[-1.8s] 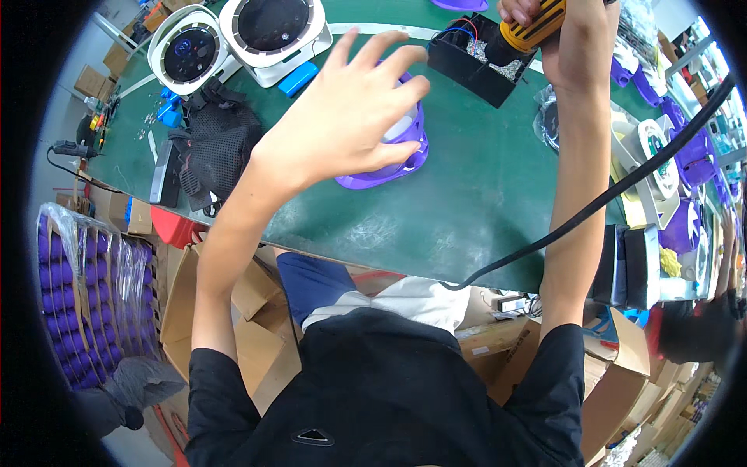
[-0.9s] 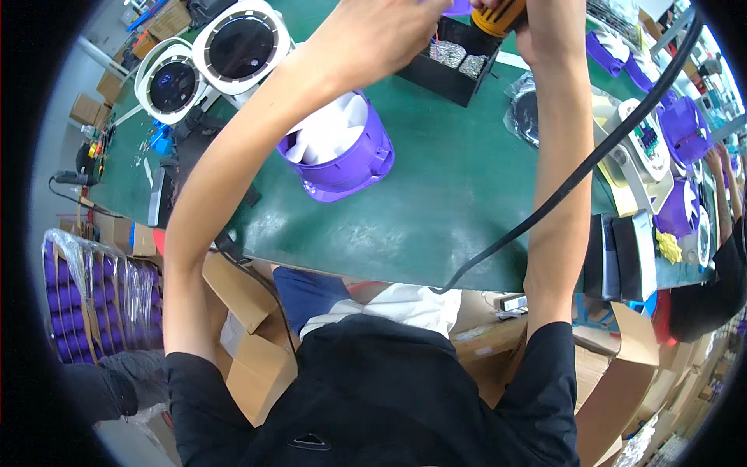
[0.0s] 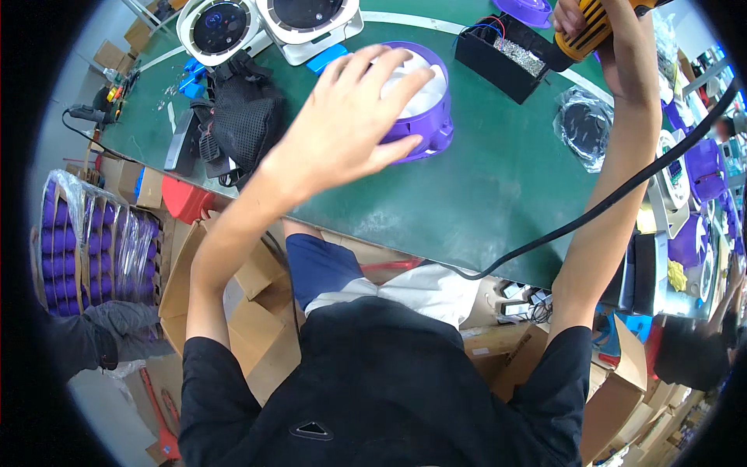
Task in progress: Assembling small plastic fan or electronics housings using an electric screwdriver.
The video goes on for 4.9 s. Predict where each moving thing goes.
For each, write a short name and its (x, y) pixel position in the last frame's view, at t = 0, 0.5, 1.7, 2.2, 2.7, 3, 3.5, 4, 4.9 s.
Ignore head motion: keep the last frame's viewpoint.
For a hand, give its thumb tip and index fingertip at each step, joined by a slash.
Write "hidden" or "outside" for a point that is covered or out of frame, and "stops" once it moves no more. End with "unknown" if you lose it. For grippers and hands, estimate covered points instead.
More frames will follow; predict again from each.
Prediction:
purple fan housing: (403, 105) (398, 100) (403, 84) (368, 93) (354, 94) (348, 75) (390, 114) (393, 143) (447, 133)
yellow electric screwdriver: (593, 21) (586, 22) (599, 37) (578, 46) (572, 43) (584, 16) (598, 3) outside (576, 37)
left hand: (408, 135)/(430, 71) (393, 157)/(422, 109) (394, 140)/(406, 120) (360, 147)/(325, 101) (313, 101)/(300, 65) (276, 90)/(297, 75) (317, 130)/(348, 131) (335, 169)/(344, 167) (455, 187)/(454, 94)

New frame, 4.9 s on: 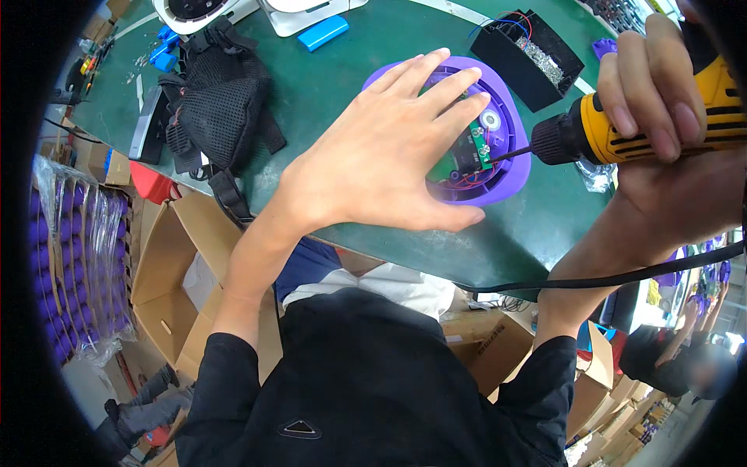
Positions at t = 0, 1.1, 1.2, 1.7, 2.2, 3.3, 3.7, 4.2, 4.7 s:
purple fan housing: (458, 134) (458, 134) (458, 134) (458, 134) (458, 134) (458, 134) (458, 134) (458, 134) (418, 144)
yellow electric screwdriver: (665, 114) (656, 107) (655, 108) (640, 61) (693, 88) (707, 122) (726, 122) (728, 119) (681, 80)

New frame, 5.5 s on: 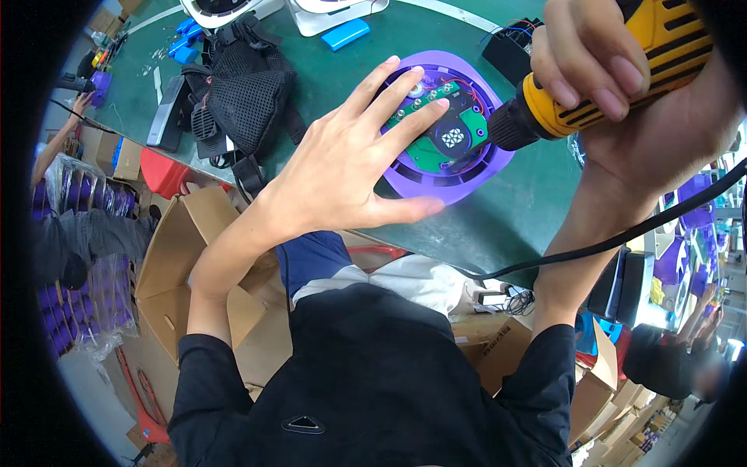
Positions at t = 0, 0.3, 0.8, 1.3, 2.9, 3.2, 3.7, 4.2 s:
yellow electric screwdriver: (624, 61) (619, 58) (633, 46) (622, 59) hidden (718, 139) (697, 101) (638, 76)
left hand: (422, 198)/(445, 104) (424, 197)/(447, 104) (424, 189)/(453, 103) (429, 152)/(454, 112) (435, 143)/(447, 128) (558, 41)/(560, 33) (482, 96)/(490, 58) (453, 135)/(477, 72)

